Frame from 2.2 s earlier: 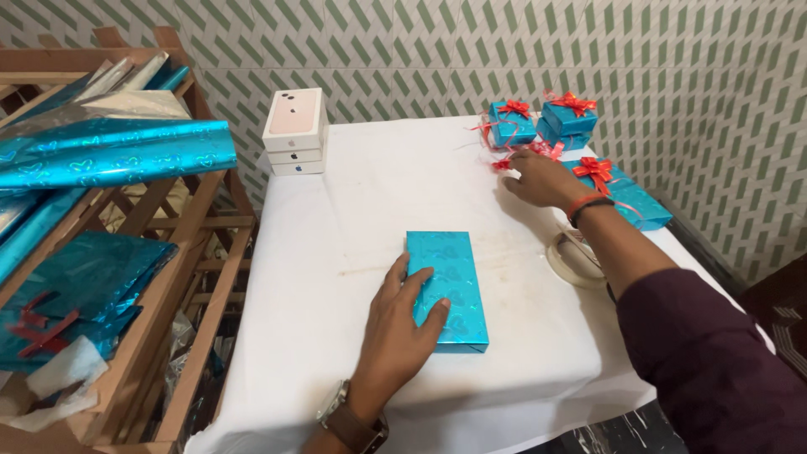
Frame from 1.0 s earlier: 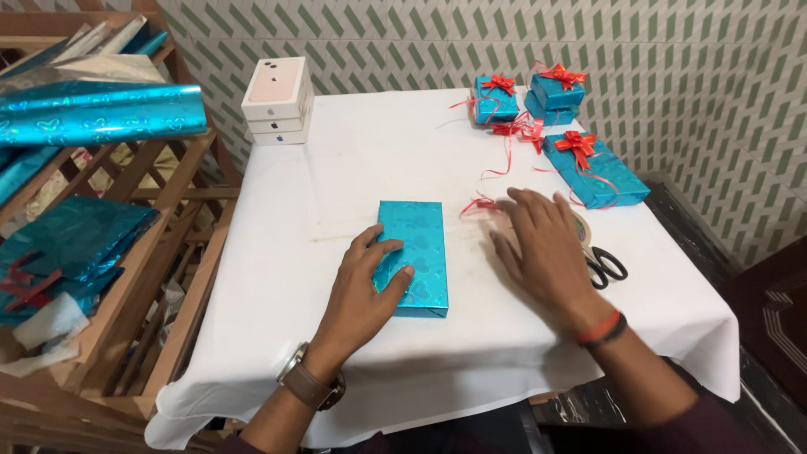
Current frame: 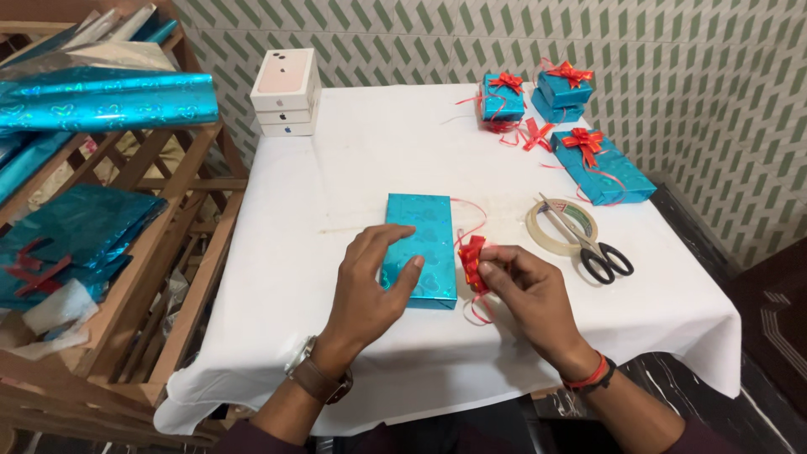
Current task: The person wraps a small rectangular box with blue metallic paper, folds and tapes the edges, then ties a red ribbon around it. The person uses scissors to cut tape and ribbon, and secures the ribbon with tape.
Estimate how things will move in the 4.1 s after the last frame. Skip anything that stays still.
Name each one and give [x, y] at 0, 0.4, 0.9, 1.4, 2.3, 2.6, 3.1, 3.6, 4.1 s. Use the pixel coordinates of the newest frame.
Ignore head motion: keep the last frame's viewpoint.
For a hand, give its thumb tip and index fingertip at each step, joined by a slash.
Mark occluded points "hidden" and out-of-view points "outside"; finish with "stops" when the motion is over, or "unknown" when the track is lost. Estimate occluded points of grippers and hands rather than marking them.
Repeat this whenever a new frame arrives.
red ribbon pull bow: [473, 262] [456, 274] [454, 273] [445, 279] [453, 286] [451, 284] [445, 281] stops
left hand: [419, 264]/[410, 233] [450, 298]/[446, 272] [446, 287]/[443, 268] [435, 277]/[433, 272] [442, 287]/[441, 277] [438, 279]/[439, 270] [435, 280]/[443, 269] [434, 276]/[438, 272] [433, 273]/[436, 270]
right hand: [487, 269]/[479, 256] [475, 284]/[468, 265] [469, 293]/[461, 273] [460, 303]/[462, 266] [459, 299]/[456, 279] [462, 296]/[461, 287] [449, 309]/[460, 257] [465, 300]/[477, 275] [471, 299]/[476, 285]

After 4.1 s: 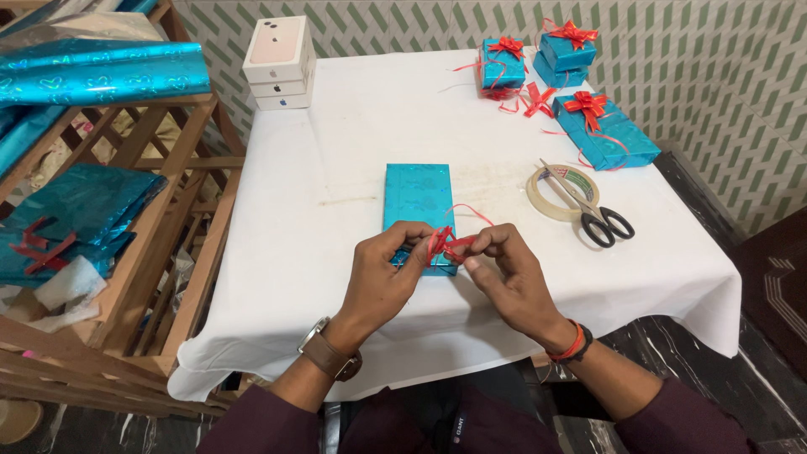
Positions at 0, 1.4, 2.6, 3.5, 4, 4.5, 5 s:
red ribbon pull bow: [446, 245] [453, 251] [444, 224] [434, 234] [431, 236] [425, 237] [452, 210]
left hand: [432, 239]/[435, 237] [441, 247]/[438, 241] [408, 219]/[410, 221] [391, 233]/[380, 235] [388, 231]/[377, 236] [381, 237]/[369, 244] [376, 212]/[367, 213]
right hand: [471, 265]/[476, 251] [456, 270]/[450, 252] [489, 242]/[486, 233] [481, 238]/[477, 245] [478, 239]/[478, 252] [474, 243]/[469, 249] [498, 227]/[487, 227]

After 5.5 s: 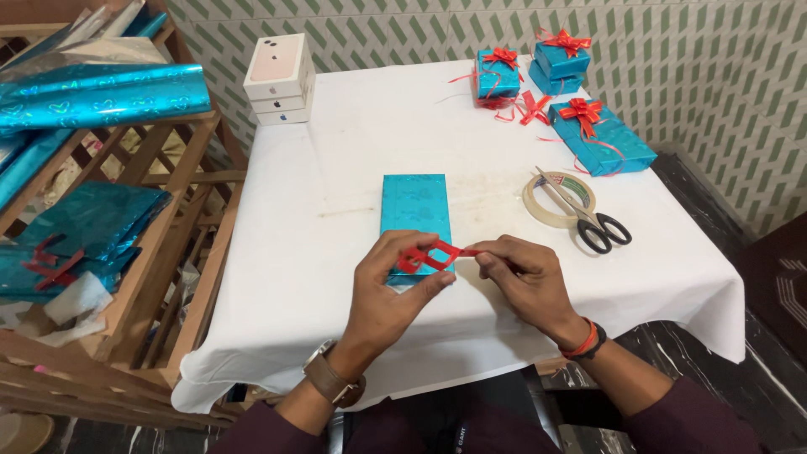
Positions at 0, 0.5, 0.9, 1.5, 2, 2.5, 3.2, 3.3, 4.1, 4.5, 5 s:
red ribbon pull bow: [432, 257] [423, 264] [425, 253] [430, 274] [420, 271] [450, 249] [428, 249] [429, 247] [418, 234] [412, 239] [420, 245]
left hand: [453, 279]/[436, 235] [441, 269]/[441, 259] [428, 257]/[427, 251] [457, 285]/[448, 250] [440, 275]/[436, 256] [434, 268]/[437, 254] [427, 258]/[432, 252] [423, 255]/[431, 250] [409, 251]/[425, 241] [408, 250]/[423, 239] [415, 258]/[429, 247]
right hand: [481, 258]/[469, 249] [480, 261]/[469, 252] [483, 260]/[472, 252] [480, 269]/[468, 261] [475, 271]/[465, 263] [470, 274]/[463, 265] [458, 284]/[452, 273] [457, 286]/[450, 275] [443, 303]/[436, 293] [460, 289]/[454, 282] [455, 299]/[454, 298]

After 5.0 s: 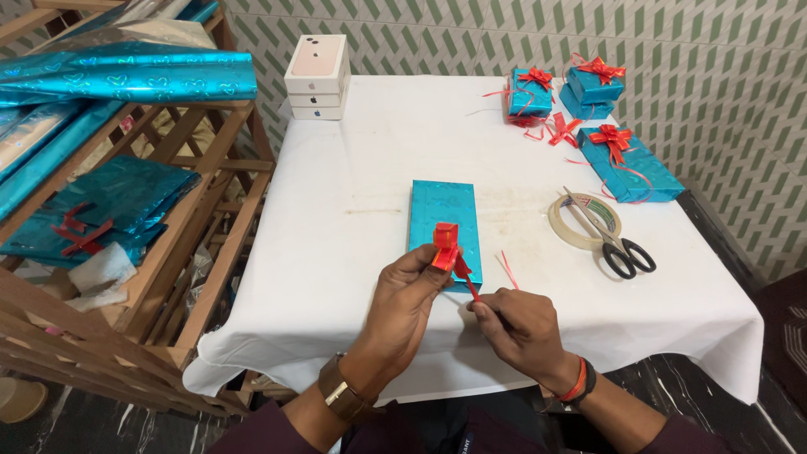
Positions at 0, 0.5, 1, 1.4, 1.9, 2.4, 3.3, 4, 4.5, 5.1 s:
red ribbon pull bow: [448, 250] [454, 252] [450, 246] [451, 248] [491, 281] [499, 276] [495, 281] [451, 253] [452, 251] [452, 263]
left hand: [444, 261]/[457, 252] [447, 266]/[462, 263] [440, 261]/[456, 261] [439, 264]/[451, 271] [475, 289]/[479, 299] [475, 287]/[481, 301] [484, 295]/[494, 302] [456, 268]/[467, 273] [458, 266]/[473, 268] [459, 271]/[473, 262]
right hand: [477, 307]/[475, 306] [463, 316]/[467, 315] [454, 324]/[458, 325] [481, 312]/[480, 301] [512, 273]/[502, 258] [522, 261]/[511, 249] [509, 283]/[501, 265] [479, 313]/[487, 280] [496, 295]/[486, 271] [484, 306]/[480, 288]

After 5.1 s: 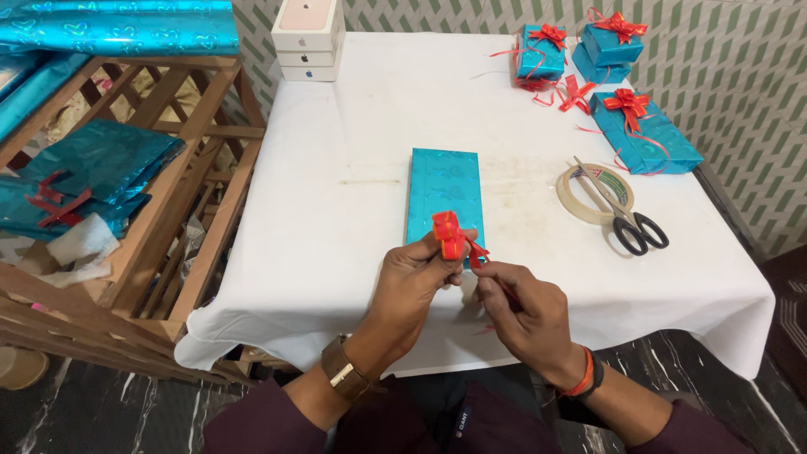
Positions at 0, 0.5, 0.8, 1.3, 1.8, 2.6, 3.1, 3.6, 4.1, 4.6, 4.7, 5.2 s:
red ribbon pull bow: [453, 238] [450, 235] [447, 229] [444, 231] [425, 218] [478, 269] [483, 275] [490, 268] [481, 265] [477, 262] stops
left hand: [460, 247]/[475, 237] [456, 245]/[470, 238] [446, 234]/[468, 232] [446, 239]/[463, 233] [422, 221]/[440, 216] [478, 271]/[481, 284] [479, 276]/[489, 280] [485, 287]/[484, 273] [471, 265]/[466, 255] [469, 260]/[464, 257] [469, 260]/[464, 255] [489, 263]/[472, 250]
right hand: [486, 283]/[482, 265] [479, 285]/[472, 271] [490, 284]/[486, 270] [490, 286]/[500, 259] [481, 295]/[484, 265] [497, 277]/[485, 252] [495, 280]/[485, 259] [500, 260]/[483, 259] [493, 263]/[473, 260] [487, 268]/[472, 262] [490, 265]/[475, 261] [495, 264]/[480, 253]

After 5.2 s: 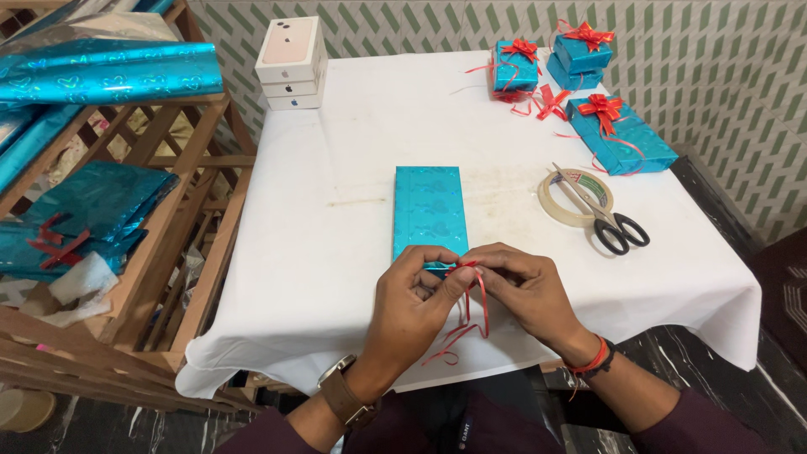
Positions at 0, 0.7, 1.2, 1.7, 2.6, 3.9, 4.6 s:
red ribbon pull bow: [467, 269] [472, 265] [466, 258] [459, 254] [470, 262] [438, 206] [441, 205]
left hand: [471, 274]/[456, 261] [464, 276]/[459, 266] [457, 271]/[452, 268] [446, 260]/[451, 261] [454, 267]/[454, 271] [427, 228]/[425, 204] [424, 232]/[433, 188]
right hand: [481, 274]/[466, 264] [483, 268]/[470, 265] [490, 272]/[478, 271] [464, 298]/[460, 288] [477, 279]/[466, 266] [436, 213]/[435, 209] [439, 210]/[439, 201]

